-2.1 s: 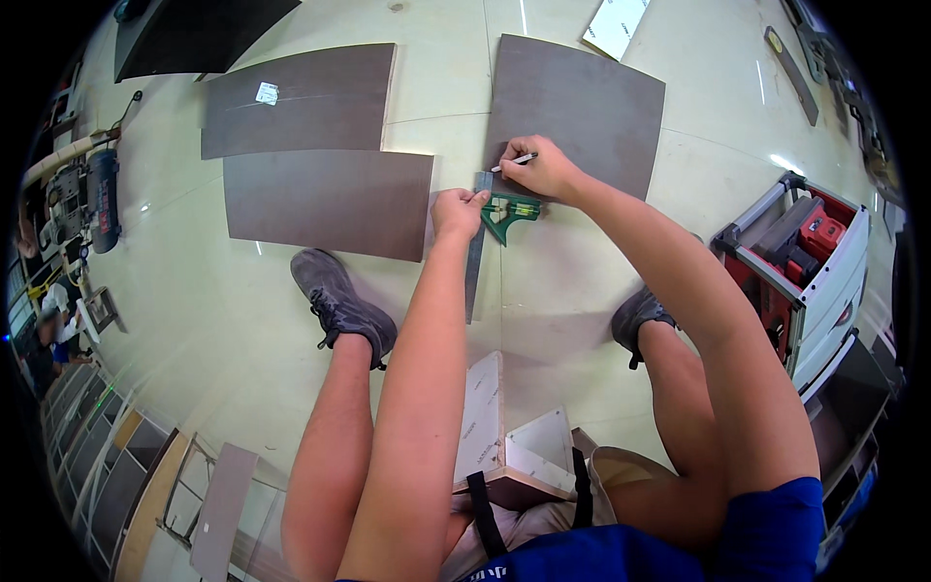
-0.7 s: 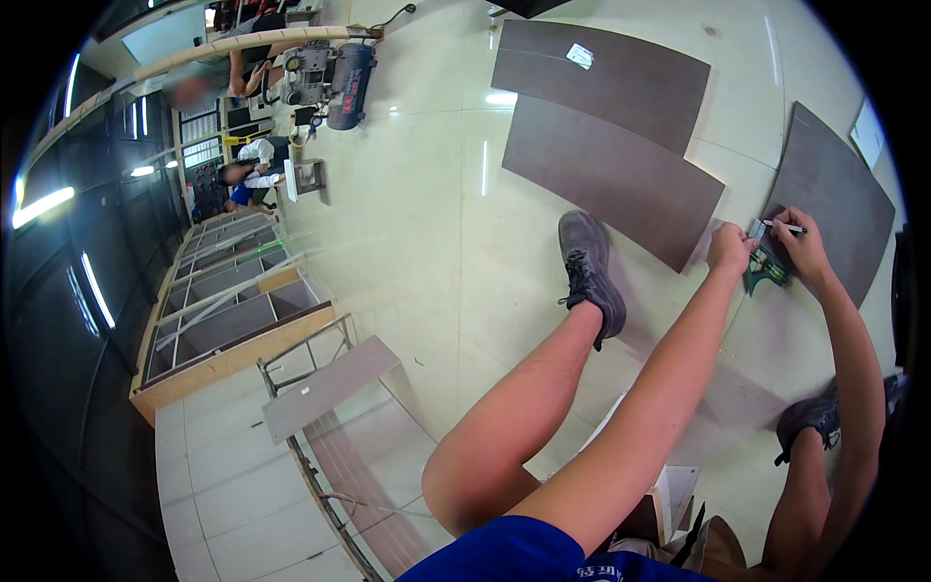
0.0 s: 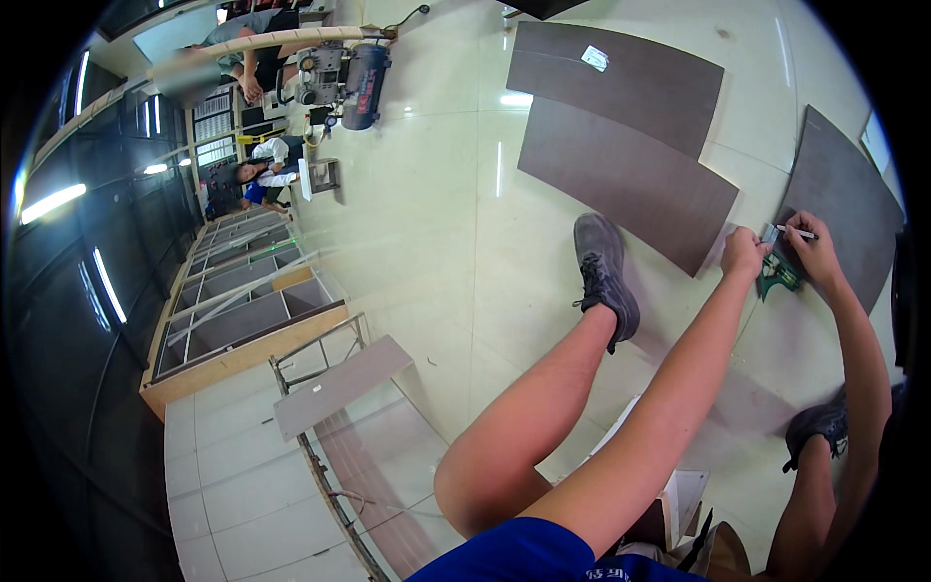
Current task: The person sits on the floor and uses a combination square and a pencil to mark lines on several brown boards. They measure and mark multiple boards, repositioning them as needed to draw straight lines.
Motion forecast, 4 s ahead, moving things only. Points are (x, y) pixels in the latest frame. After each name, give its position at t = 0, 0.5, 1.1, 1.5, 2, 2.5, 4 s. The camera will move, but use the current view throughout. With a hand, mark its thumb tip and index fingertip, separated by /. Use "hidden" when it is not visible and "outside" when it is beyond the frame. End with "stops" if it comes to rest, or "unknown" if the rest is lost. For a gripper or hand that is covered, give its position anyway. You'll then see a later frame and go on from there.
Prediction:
green combination square with steel ruler: (771, 269) (779, 269) (768, 273) (765, 271) (768, 272) (739, 260) (737, 86)
white marking pencil: (799, 233) (805, 230) (797, 231) (794, 226) (857, 337) (841, 391) (830, 263)
left hand: (768, 248)/(754, 246) (764, 242)/(754, 243) (757, 244)/(742, 245) (754, 242)/(739, 245) (759, 244)/(744, 242) (698, 220)/(702, 232) (635, 220)/(630, 248)
right hand: (793, 229)/(797, 235) (790, 227)/(789, 223) (788, 230)/(787, 229) (783, 225)/(783, 223) (849, 320)/(840, 324) (831, 400)/(837, 384) (814, 302)/(822, 249)

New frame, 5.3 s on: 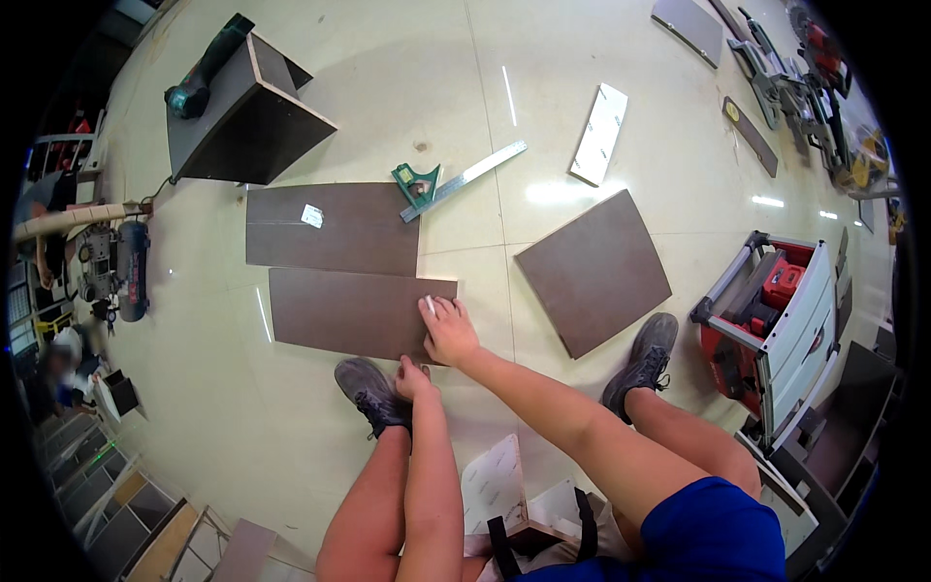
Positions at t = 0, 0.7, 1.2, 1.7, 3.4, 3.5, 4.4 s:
white marking pencil: (432, 307) (449, 326) (494, 463) (505, 499) (631, 299) (628, 304) (607, 273)
long plain brown board: (362, 313) (378, 351) (462, 454) (492, 491) (429, 348) (438, 348) (455, 358)
left hand: (400, 354)/(405, 359) (394, 382)/(406, 384) (340, 473)/(360, 453) (426, 479)/(431, 456) (358, 398)/(341, 383) (365, 400)/(349, 387) (381, 420)/(370, 409)
right hand: (434, 331)/(428, 294) (438, 328)/(457, 330) (472, 469)/(455, 463) (487, 509)/(472, 507) (628, 310)/(620, 289) (622, 314)/(615, 294) (573, 300)/(598, 264)

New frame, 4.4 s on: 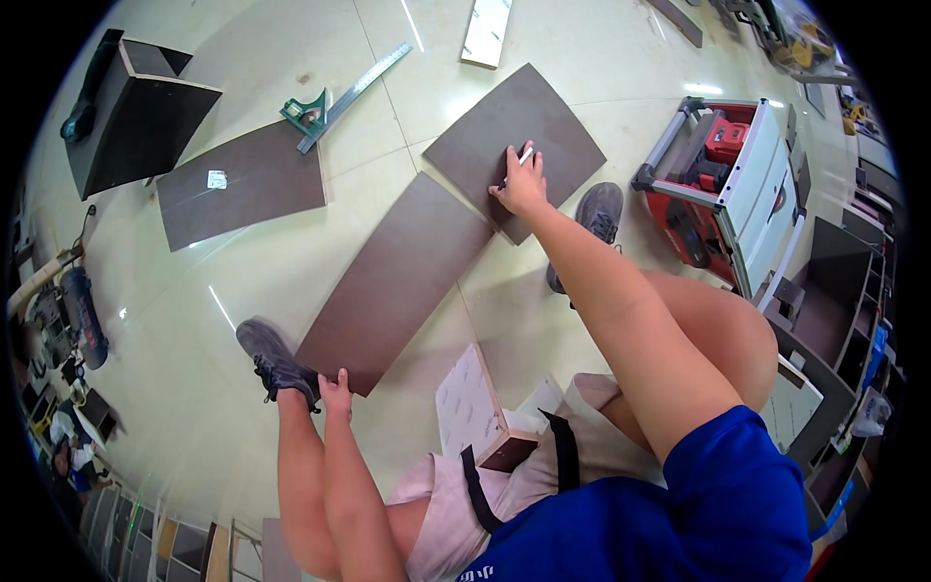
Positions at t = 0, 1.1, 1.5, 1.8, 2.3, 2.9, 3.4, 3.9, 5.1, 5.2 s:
white marking pencil: (525, 156) (575, 111) (563, 106) (564, 109) (563, 110) (557, 113) (557, 113) (558, 113) (550, 109) (566, 113)
long plain brown board: (394, 284) (405, 274) (402, 277) (407, 276) (408, 275) (407, 276) (406, 277) (407, 275) (398, 275) (409, 267)
left hand: (340, 369)/(328, 362) (345, 357)/(334, 352) (341, 353)/(333, 352) (342, 350)/(335, 350) (341, 348)/(334, 347) (343, 350)/(334, 347) (343, 350)/(332, 348) (342, 347)/(334, 351) (338, 340)/(331, 350) (345, 333)/(339, 346)
right hand: (494, 191)/(513, 149) (553, 126)/(577, 116) (531, 123)/(560, 102) (531, 127)/(561, 99) (528, 127)/(558, 99) (528, 126)/(560, 98) (527, 126)/(560, 99) (527, 125)/(560, 99) (525, 121)/(555, 102) (533, 122)/(560, 103)

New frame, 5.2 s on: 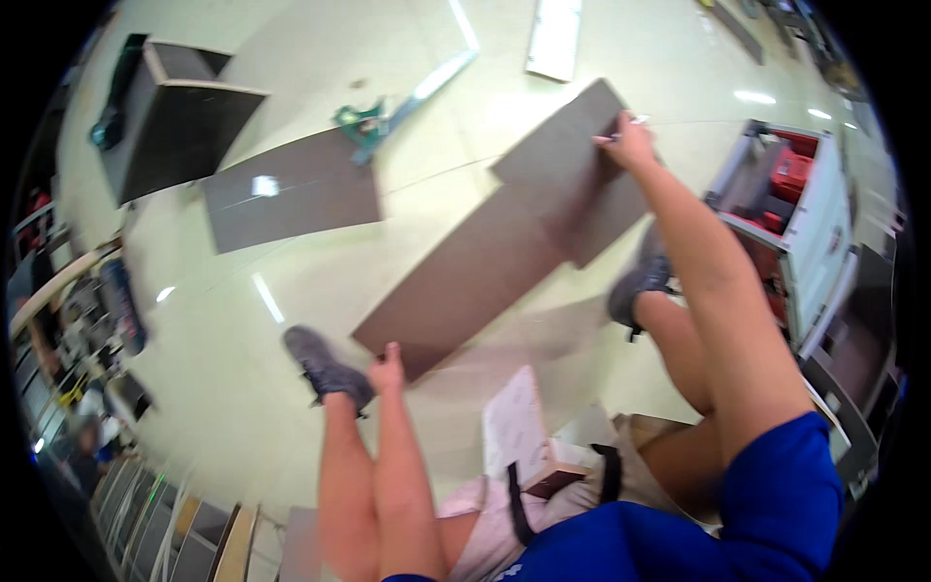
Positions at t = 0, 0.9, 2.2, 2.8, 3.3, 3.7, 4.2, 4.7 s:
green combination square with steel ruler: (381, 127) (396, 109) (401, 380) (393, 376) (356, 351) (364, 367) stops
white marking pencil: (626, 129) (623, 125) (630, 122) (629, 120) (636, 117) stops
wide square brown board: (575, 172) (570, 173) (590, 171) (590, 169) (597, 168) (597, 159) stops
left hand: (390, 346)/(382, 358) (378, 144)/(359, 121) (428, 390)/(397, 399) (420, 382)/(388, 391) (376, 356)/(343, 361) (383, 370)/(351, 375) stops
right hand: (592, 138)/(619, 119) (588, 145)/(619, 117) (599, 129)/(623, 118) (600, 127)/(624, 116) (599, 123)/(628, 109) stops

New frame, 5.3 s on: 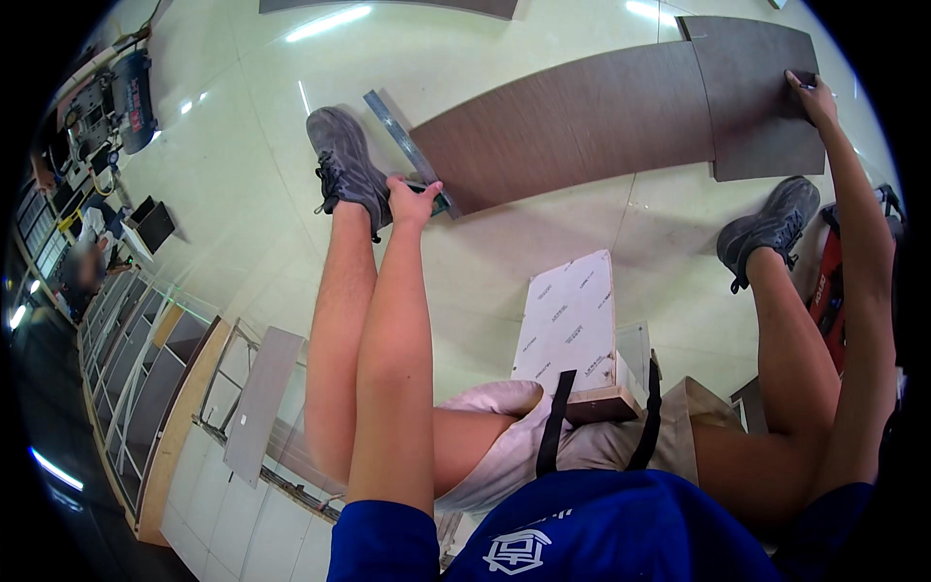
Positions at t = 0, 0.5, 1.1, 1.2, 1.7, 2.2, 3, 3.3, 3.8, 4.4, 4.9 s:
green combination square with steel ruler: (420, 170) (422, 169) (410, 170) (409, 173) (640, 103) (680, 124) (692, 134) (694, 128) (675, 119) (688, 121) (690, 121)
white marking pencil: (813, 87) (810, 88) (798, 82) (802, 82) (805, 87) (781, 183) (780, 178) (779, 177) (779, 174) (778, 170) (781, 177)
wide square brown board: (759, 96) (760, 97) (735, 91) (736, 89) (741, 85) (760, 91) (764, 94) (767, 96) (768, 99) (761, 99) (751, 98)
left hand: (440, 186)/(398, 178) (441, 186)/(399, 177) (424, 189)/(383, 181) (421, 186)/(379, 180) (639, 123)/(608, 109) (664, 142)/(644, 132) (671, 143)/(650, 132) (673, 136)/(652, 125) (655, 125)/(637, 117) (670, 123)/(652, 113) (670, 130)/(653, 119)
right hand: (784, 68)/(807, 77) (784, 69)/(806, 78) (770, 66)/(798, 75) (769, 66)/(798, 76) (773, 79)/(803, 78) (760, 187)/(778, 158) (767, 183)/(780, 156) stops

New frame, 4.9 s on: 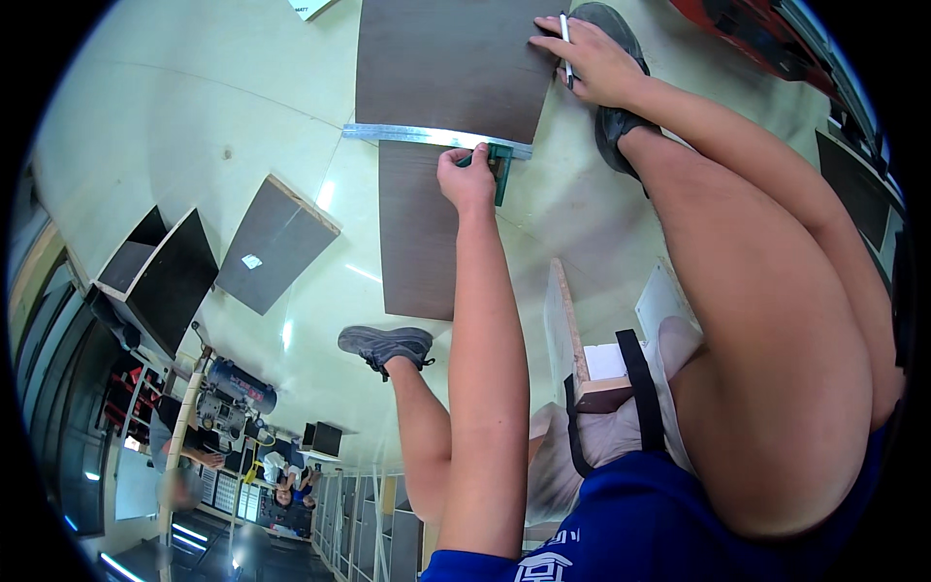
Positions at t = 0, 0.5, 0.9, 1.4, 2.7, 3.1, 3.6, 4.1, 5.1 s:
green combination square with steel ruler: (463, 143) (462, 141) (459, 140) (385, 244) (291, 160) stops
white marking pencil: (566, 47) (565, 46) (564, 45) (564, 42) (555, 48) (562, 51) (484, 60) (378, 394) (285, 404)
wide square brown board: (454, 63) (452, 61) (450, 60) (450, 43) (450, 38) (464, 41) stops
left hand: (480, 145)/(466, 153) (482, 145)/(467, 154) (478, 144)/(464, 151) (397, 240)/(387, 250) (502, 237)/(503, 237) (424, 335)/(420, 323) (558, 461)/(550, 453) (570, 467)/(562, 457) (526, 524)/(514, 516)

